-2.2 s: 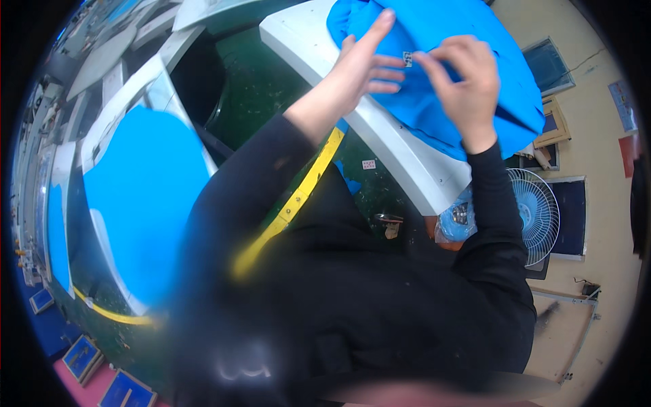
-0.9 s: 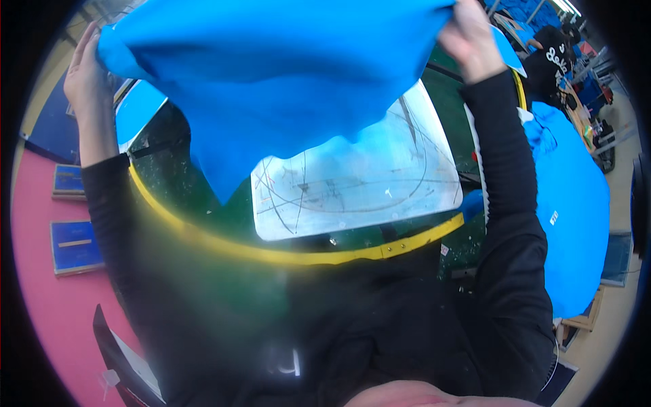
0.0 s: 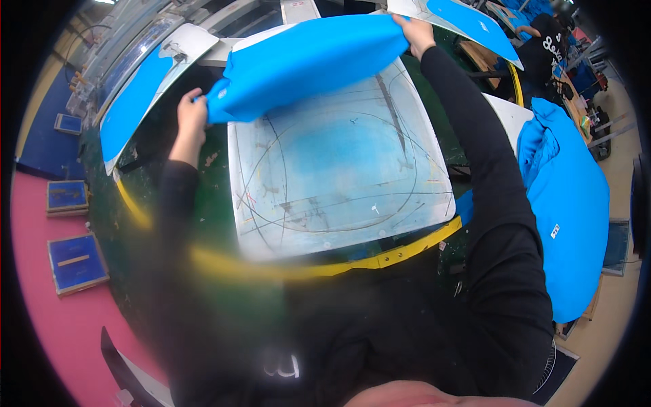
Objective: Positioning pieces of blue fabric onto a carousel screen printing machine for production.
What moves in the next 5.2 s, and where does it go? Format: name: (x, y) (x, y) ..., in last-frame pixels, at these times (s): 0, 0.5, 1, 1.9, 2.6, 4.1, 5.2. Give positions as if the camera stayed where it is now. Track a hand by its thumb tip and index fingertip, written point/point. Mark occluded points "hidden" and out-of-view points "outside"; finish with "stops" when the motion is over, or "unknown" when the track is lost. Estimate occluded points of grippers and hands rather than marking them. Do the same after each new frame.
blue fabric panel: (305, 63) (332, 122) (341, 131) (355, 155) (358, 160) (354, 171) (218, 114)
left hand: (200, 102)/(198, 94) (252, 177)/(257, 170) (264, 204)/(255, 180) (268, 231)/(254, 202) (261, 238)/(247, 209) (312, 256)/(308, 242) (528, 208)/(521, 185)
right hand: (383, 18)/(388, 20) (413, 127)/(408, 121) (422, 153)/(432, 137) (422, 193)/(435, 172) (420, 201)/(435, 176) (491, 229)/(497, 214) (531, 207)/(538, 195)

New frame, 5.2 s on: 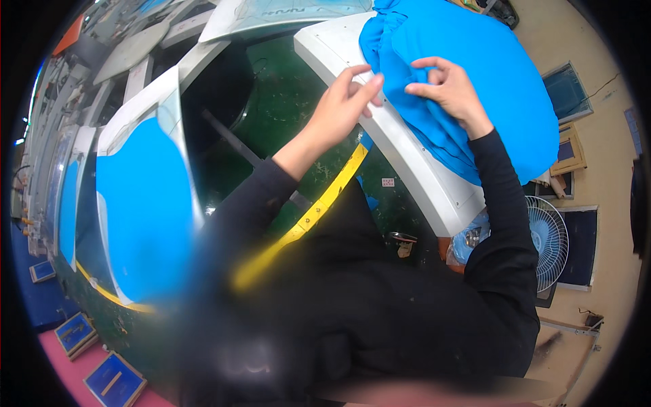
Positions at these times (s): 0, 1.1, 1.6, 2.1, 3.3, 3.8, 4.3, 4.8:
blue fabric panel: (478, 81) (474, 56) (244, 41) hidden (190, 134) (208, 148) (209, 158) (211, 156)
left hand: (386, 94)/(372, 76) (404, 13)/outside unknown
right hand: (408, 92)/(414, 72) (527, 114)/(508, 95) outside unknown

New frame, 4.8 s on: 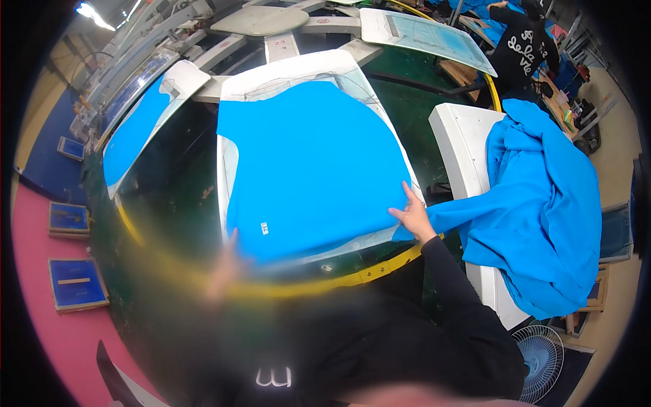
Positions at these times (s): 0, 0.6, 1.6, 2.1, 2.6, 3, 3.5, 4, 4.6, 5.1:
blue fabric panel: (310, 171) (312, 173) (313, 178) (315, 181) (311, 185) (314, 180) (250, 131) stops
blue fabric panel: (529, 214) (529, 214) (529, 214) (529, 214) (529, 214) (529, 214) (529, 214) (525, 229) (507, 169) (443, 233)
left hand: (250, 263)/(234, 230) (251, 260)/(234, 231) (256, 262)/(237, 235) (260, 263)/(241, 237) (279, 265)/(259, 248) (263, 270)/(239, 256) (355, 259)/(348, 236) (485, 255)/(490, 232) (553, 55)/(584, 89) (406, 264)/(425, 204)
right hand: (392, 210)/(404, 182) (390, 213)/(402, 187) (402, 208)/(408, 185) (403, 207)/(411, 186) (394, 219)/(395, 199) (332, 186)/(331, 165) (443, 208)/(443, 193) (539, 264)/(542, 260) (572, 263)/(574, 239) (515, 209)/(504, 197)

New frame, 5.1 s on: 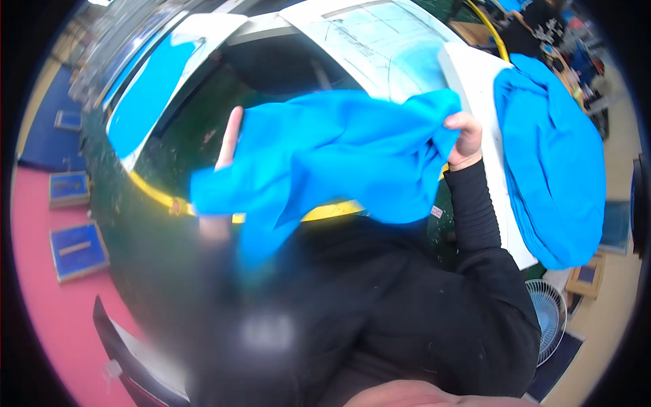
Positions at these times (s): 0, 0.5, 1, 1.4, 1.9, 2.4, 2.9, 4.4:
blue fabric panel: (331, 153) (354, 89) (311, 126) (311, 135) (307, 135) (290, 131) (219, 117) (292, 68)
left hand: (180, 178)/(249, 108) (302, 156)/(353, 169) (180, 130)/(202, 140) (223, 123)/(232, 132) (231, 133)/(217, 135) (174, 134)/(188, 134) (94, 163)/(106, 141) (230, 112)/(227, 106)
right hand: (453, 122)/(428, 102) (381, 81)/(344, 50) (442, 87)/(419, 86) (417, 113)/(425, 110) (397, 118)/(399, 119) (431, 68)/(430, 60) (339, 12)/(329, 2) (384, 69)/(384, 55)

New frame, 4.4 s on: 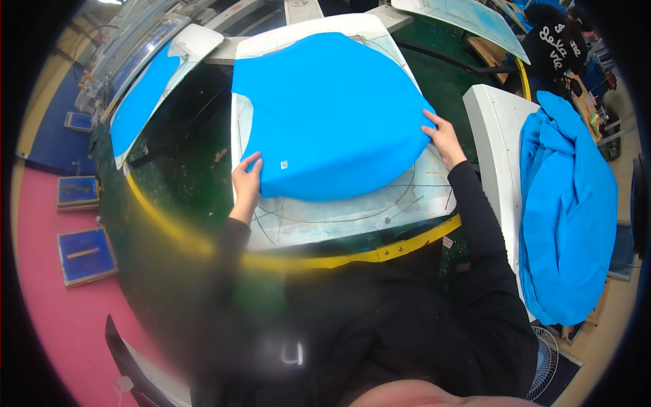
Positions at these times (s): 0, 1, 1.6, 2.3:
blue fabric panel: (328, 117) (340, 133) (337, 136) (337, 137)
left hand: (263, 162)/(259, 153) (275, 220)/(261, 186) (272, 228)/(258, 193) unknown
right hand: (421, 130)/(421, 113) (419, 183)/(433, 159) (422, 195)/(434, 170) (422, 200)/(432, 175)

